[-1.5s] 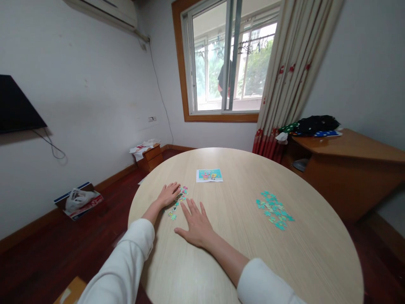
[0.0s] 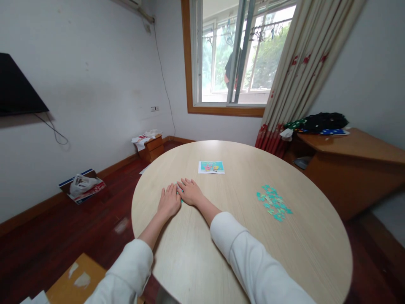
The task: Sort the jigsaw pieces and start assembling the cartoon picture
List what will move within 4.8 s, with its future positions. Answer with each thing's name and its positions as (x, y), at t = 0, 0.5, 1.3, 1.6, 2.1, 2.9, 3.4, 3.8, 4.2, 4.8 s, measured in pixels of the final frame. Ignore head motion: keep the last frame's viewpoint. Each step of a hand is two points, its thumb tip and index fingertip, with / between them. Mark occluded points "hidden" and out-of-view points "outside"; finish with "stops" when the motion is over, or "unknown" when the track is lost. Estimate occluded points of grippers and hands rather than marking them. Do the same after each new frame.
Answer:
bunch of multicolored jigsaw pieces: (180, 193) (203, 201) (210, 199) (212, 198) (215, 192) (217, 187) (219, 191) (217, 188) stops
left hand: (178, 195)/(176, 186) (200, 199)/(201, 191) (203, 190)/(207, 183) (212, 204)/(207, 188) (213, 191)/(213, 183) (211, 195)/(215, 193) (203, 187)/(206, 188) (211, 194)/(210, 184) (209, 191)/(207, 182) (214, 195)/(214, 184)
right hand: (178, 190)/(177, 183) (202, 197)/(201, 189) (214, 198)/(213, 189) (217, 198)/(216, 187) (217, 194)/(217, 184) (222, 190)/(218, 190) (233, 185)/(231, 187) (216, 194)/(215, 183) (224, 190)/(225, 181) (224, 191)/(222, 185)

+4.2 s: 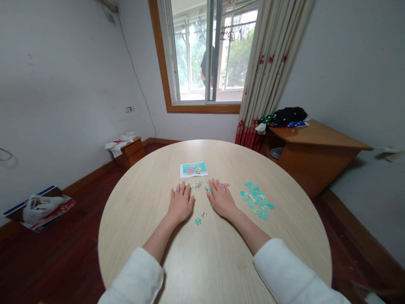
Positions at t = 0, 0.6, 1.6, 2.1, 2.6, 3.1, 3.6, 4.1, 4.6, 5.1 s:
left hand: (193, 197)/(190, 186) (198, 201)/(197, 188) (202, 206)/(204, 196) (206, 207)/(200, 193) (189, 195)/(184, 185) (179, 189)/(179, 195) (178, 190)/(178, 196) (178, 191)/(178, 196) (180, 192)/(179, 198) (186, 194)/(184, 192)
right hand: (208, 194)/(208, 182) (208, 195)/(206, 188) (208, 196)/(202, 191) (206, 196)/(208, 185) (205, 194)/(206, 181) (222, 185)/(219, 185) (223, 192)/(222, 194) (221, 194)/(221, 193) (228, 187)/(225, 188) (225, 187)/(223, 188)

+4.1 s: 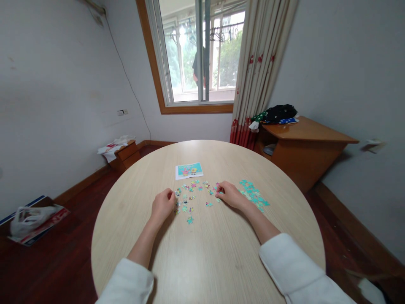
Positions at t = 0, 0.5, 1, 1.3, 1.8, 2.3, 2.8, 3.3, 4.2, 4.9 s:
left hand: (174, 194)/(174, 199) (176, 195)/(175, 201) (181, 196)/(179, 195) (200, 209)/(196, 194) (187, 203)/(182, 191) (181, 199)/(181, 191) (179, 199)/(181, 192) (179, 200)/(182, 193) (178, 200)/(182, 193) (194, 206)/(193, 206)
right hand: (217, 195)/(217, 194) (223, 187)/(221, 188) (221, 187)/(219, 188) (201, 202)/(199, 188) (202, 202)/(201, 190) (204, 200)/(202, 189) (205, 199)/(203, 188) (204, 199)/(199, 190) (199, 203)/(197, 202) (200, 204)/(196, 204)

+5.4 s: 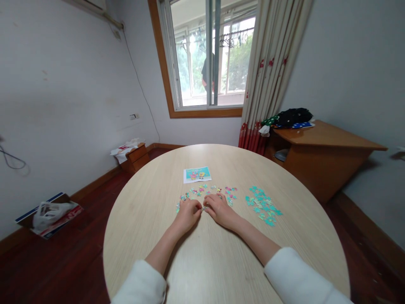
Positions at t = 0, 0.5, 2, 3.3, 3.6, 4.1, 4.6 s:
yellow jigsaw piece with dark markings: (202, 209) (201, 201) (202, 200) (202, 202) (202, 202) (197, 198) (191, 198)
left hand: (200, 211)/(201, 211) (202, 203)/(199, 199) (206, 205)/(205, 198) (204, 205)/(204, 201) (203, 205)/(203, 200) (199, 200)/(197, 196) (193, 198)/(189, 194)
right hand: (207, 208)/(204, 208) (208, 199)/(208, 201) (207, 200)/(203, 200) (207, 201)/(204, 201) (207, 201)/(204, 201) (212, 198)/(206, 194) (201, 195)/(198, 189)

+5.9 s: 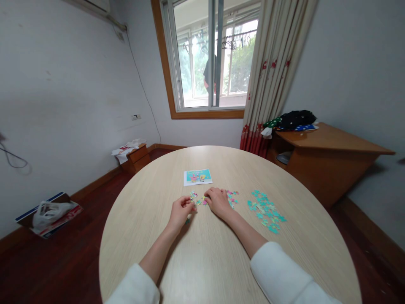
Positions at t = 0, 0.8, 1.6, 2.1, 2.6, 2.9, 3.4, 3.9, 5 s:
yellow jigsaw piece with dark markings: (193, 202) (193, 203) (195, 202) (196, 202) (195, 202) (196, 204) (206, 227) (205, 227) (202, 221)
yellow jigsaw piece: (204, 198) (204, 195) (198, 197) (198, 197) (198, 197) (199, 201) (212, 206) stops
left hand: (198, 202)/(193, 199) (196, 199)/(194, 202) (199, 201)/(195, 203) (199, 203)/(196, 204) (200, 203)/(196, 204) (200, 205)/(198, 201) (213, 233)/(209, 227) (205, 230)/(208, 225) (189, 213)/(186, 217)
right hand: (207, 198)/(205, 198) (206, 196)/(205, 196) (199, 198)/(196, 198) (199, 198)/(196, 198) (198, 199)/(197, 198) (200, 201)/(199, 202) (211, 205)/(211, 206) stops

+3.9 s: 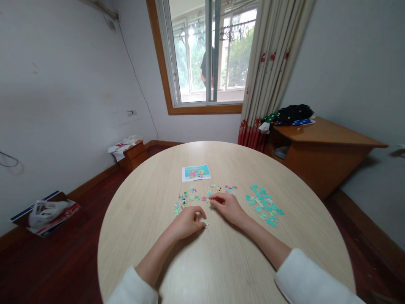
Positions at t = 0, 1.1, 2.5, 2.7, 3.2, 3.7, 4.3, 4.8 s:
yellow jigsaw piece: (209, 201) (209, 201) (210, 198) (211, 194) (215, 191) (219, 192) (216, 191) (215, 191)
left hand: (204, 225)/(207, 220) (188, 209)/(185, 213) (182, 195)/(183, 188) (175, 191)/(176, 194) (178, 195)/(171, 202) stops
right hand: (211, 201)/(207, 201) (208, 201)/(208, 201) (211, 198)/(209, 196) (212, 196)/(211, 192) (217, 192)/(218, 189) (220, 190)/(219, 189) (217, 191)/(214, 188) (216, 191)/(214, 189)

